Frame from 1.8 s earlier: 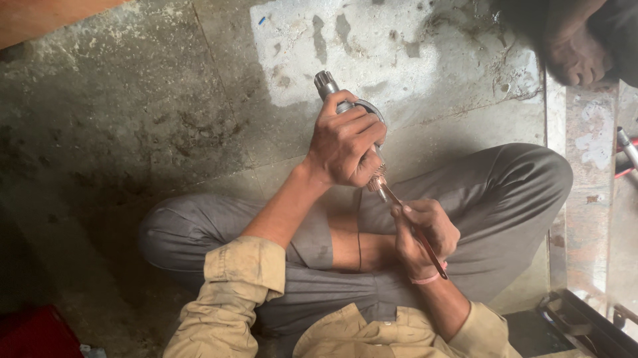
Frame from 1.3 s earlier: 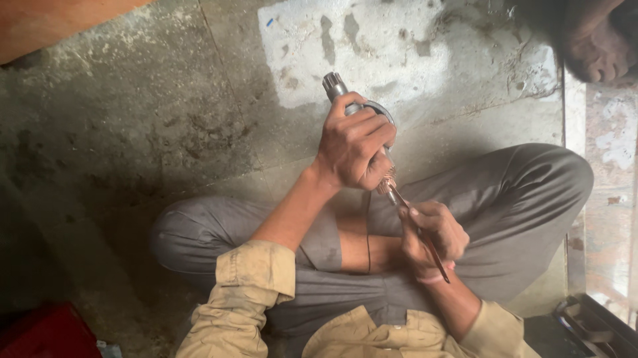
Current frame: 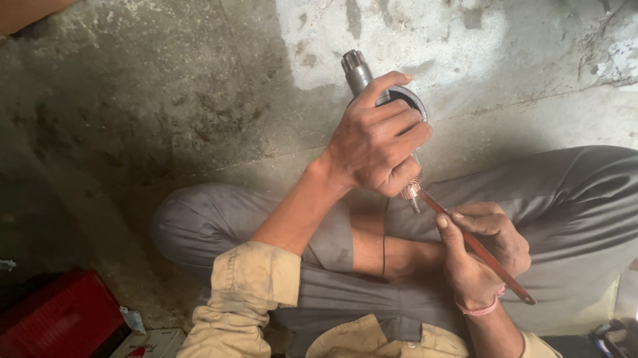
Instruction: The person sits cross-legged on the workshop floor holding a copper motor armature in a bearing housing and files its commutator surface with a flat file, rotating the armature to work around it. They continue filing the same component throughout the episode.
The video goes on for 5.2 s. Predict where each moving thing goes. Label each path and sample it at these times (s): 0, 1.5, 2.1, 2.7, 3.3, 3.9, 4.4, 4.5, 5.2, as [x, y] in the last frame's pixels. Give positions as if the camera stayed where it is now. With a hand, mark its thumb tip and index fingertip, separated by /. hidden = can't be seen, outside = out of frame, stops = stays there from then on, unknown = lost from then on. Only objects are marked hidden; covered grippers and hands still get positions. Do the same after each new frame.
thin red flat file blade: [475, 246] [444, 248] [449, 256] [446, 255] [446, 250] [448, 252] [485, 248] [481, 245] [460, 253]
right hand: [440, 215]/[461, 221] [427, 212]/[441, 229] [431, 216]/[444, 231] [427, 212]/[441, 227] [429, 213]/[443, 229] [428, 212]/[443, 227] [448, 219]/[468, 228] [445, 219]/[467, 228] [431, 209]/[449, 226]

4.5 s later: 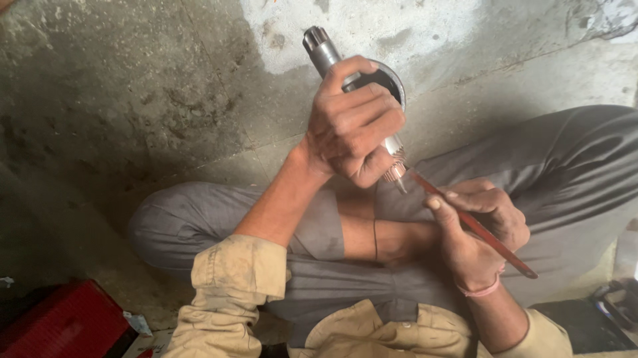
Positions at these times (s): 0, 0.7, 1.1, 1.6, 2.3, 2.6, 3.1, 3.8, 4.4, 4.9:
thin red flat file blade: [470, 222] [447, 233] [429, 234] [430, 241] [432, 225] [434, 235] [430, 236] [444, 232] [438, 225] [436, 227]
right hand: [432, 199]/[455, 206] [416, 190]/[435, 206] [407, 192]/[421, 208] [409, 198]/[420, 214] [410, 184]/[428, 203] [412, 193]/[428, 213] [409, 193]/[424, 213] [414, 194]/[435, 209] [410, 189]/[428, 204] [412, 193]/[427, 206]

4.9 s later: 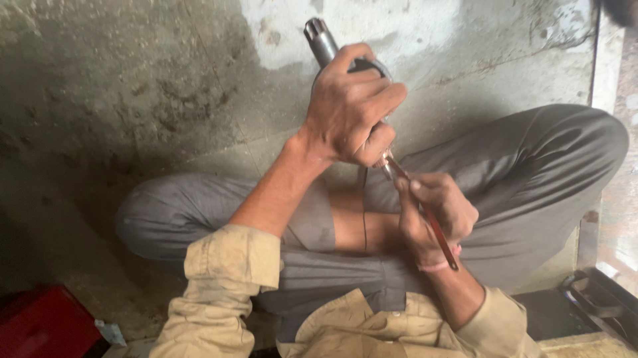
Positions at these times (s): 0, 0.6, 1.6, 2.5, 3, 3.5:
thin red flat file blade: [424, 209] [460, 209] [420, 213] [423, 211] [453, 210] [445, 208]
right hand: [401, 179]/[416, 190] [419, 181]/[441, 187] [401, 171]/[413, 189] [400, 177]/[418, 193] [418, 183]/[440, 189] [410, 177]/[429, 188]

